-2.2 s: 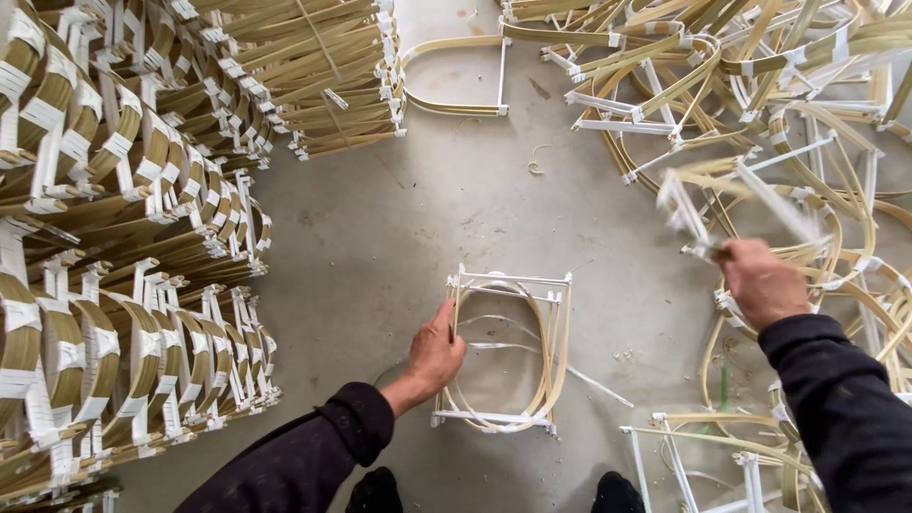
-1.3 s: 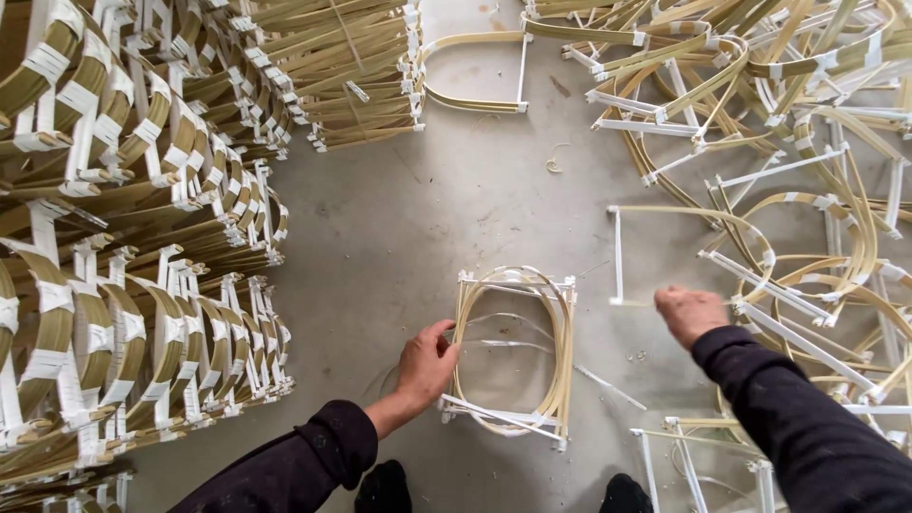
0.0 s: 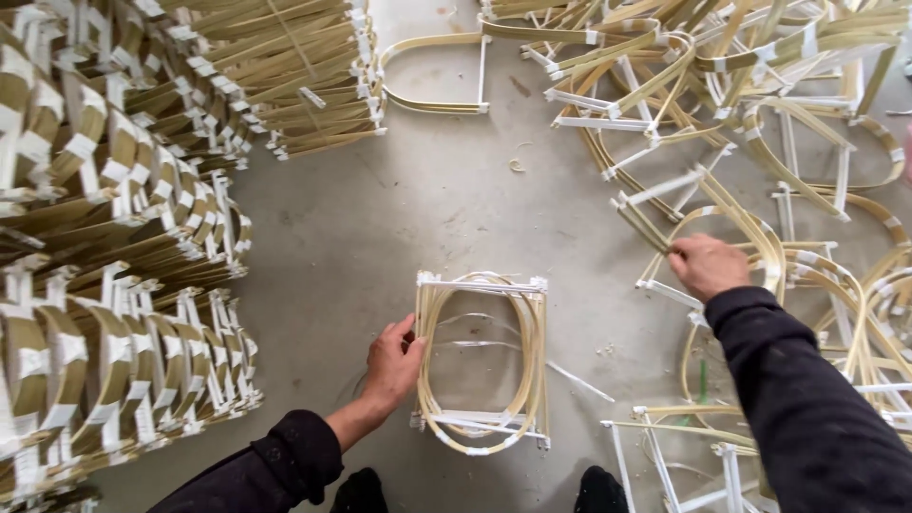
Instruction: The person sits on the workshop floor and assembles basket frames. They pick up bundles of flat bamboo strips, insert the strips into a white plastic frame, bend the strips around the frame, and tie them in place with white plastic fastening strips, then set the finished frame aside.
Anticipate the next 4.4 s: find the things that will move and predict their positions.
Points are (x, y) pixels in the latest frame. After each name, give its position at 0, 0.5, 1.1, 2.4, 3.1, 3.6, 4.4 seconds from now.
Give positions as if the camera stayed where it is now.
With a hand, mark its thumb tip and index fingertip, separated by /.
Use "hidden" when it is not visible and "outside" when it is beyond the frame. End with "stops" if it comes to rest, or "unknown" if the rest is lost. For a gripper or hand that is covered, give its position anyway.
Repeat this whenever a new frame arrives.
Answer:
U-shaped bamboo frame with white crossbar: (687, 228) (475, 352) (482, 357) hidden hidden hidden hidden
U-shaped bamboo frame with white crossbar: (715, 266) (715, 266) (720, 227) (489, 362) hidden hidden hidden
U-shaped bamboo frame with white crossbar: hidden (786, 321) hidden (605, 293) (489, 345) (489, 345) hidden
U-shaped bamboo frame with white crossbar: hidden hidden hidden (813, 337) (813, 337) (793, 324) (500, 344)
left hand: (422, 339)/(418, 311) (401, 315)/(416, 318) (430, 350)/(428, 325) (415, 316)/(411, 300) (431, 327)/(425, 302) (437, 343)/(432, 310) (395, 315)/(417, 316)
right hand: (669, 258)/(674, 248) (574, 342)/(557, 333) (734, 233)/(738, 229) (608, 378)/(587, 362) (507, 376)/(496, 343) (734, 320)/(749, 306) (603, 354)/(592, 338)

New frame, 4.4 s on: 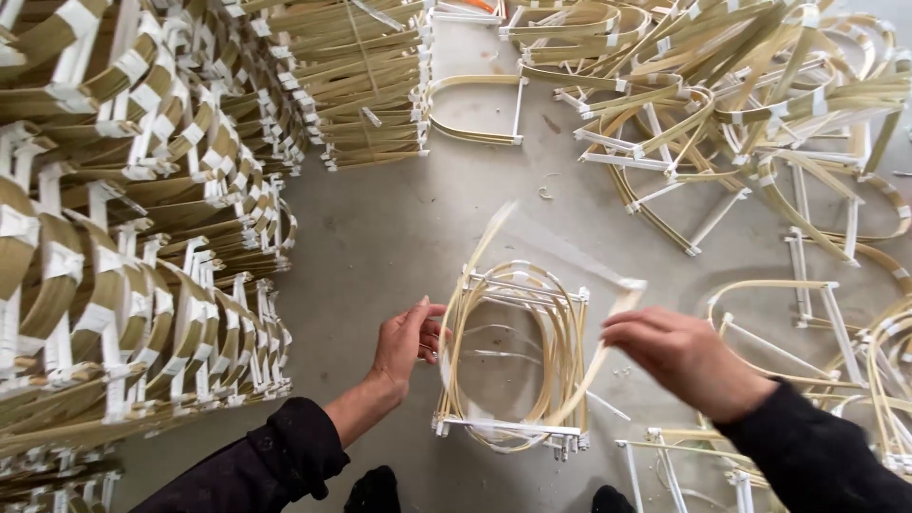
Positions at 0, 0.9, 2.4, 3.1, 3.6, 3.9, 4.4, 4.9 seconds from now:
U-shaped bamboo frame with white crossbar: (534, 321) (515, 354) (529, 372) hidden hidden hidden hidden hidden
thin translucent tying strip: hidden hidden (481, 349) (465, 351) (467, 336) (467, 348) (464, 349) (471, 358)
left hand: (426, 305)/(444, 309) (454, 334)/(455, 321) (443, 337)/(443, 337) (434, 350)/(440, 344) (444, 347)/(451, 349) (439, 349)/(444, 350) (439, 352)/(444, 357) (455, 362)/(464, 361)
right hand: (621, 344)/(611, 330) (571, 366)/(572, 327) (629, 292)/(606, 301) (502, 356)/(503, 348) (496, 353)/(504, 350) (517, 360)/(507, 353) (502, 347)/(496, 353) (487, 366)/(480, 374)

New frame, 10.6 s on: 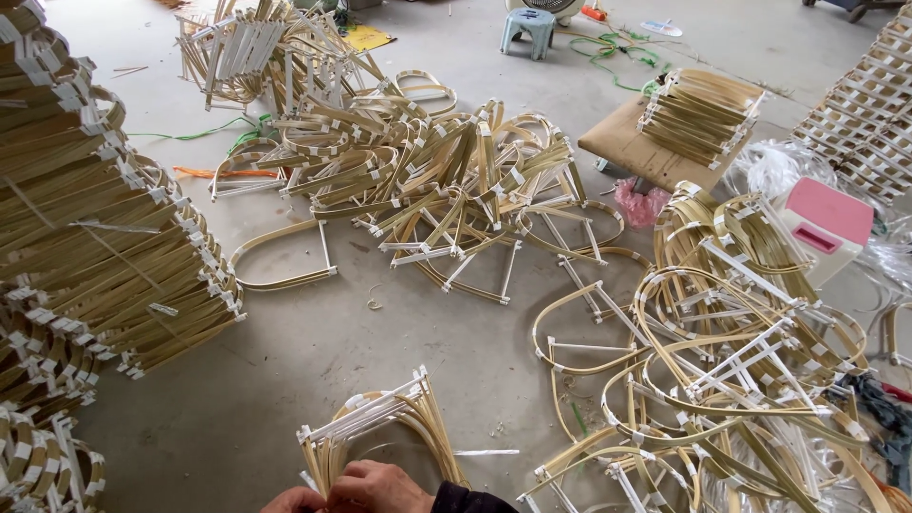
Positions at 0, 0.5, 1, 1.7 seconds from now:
long white plastic tying strip: (484, 452) (484, 452) (484, 452) (440, 451)
right hand: outside/(337, 504) (339, 501)/(336, 505) (340, 488)/(344, 477) (449, 463)/(455, 438)

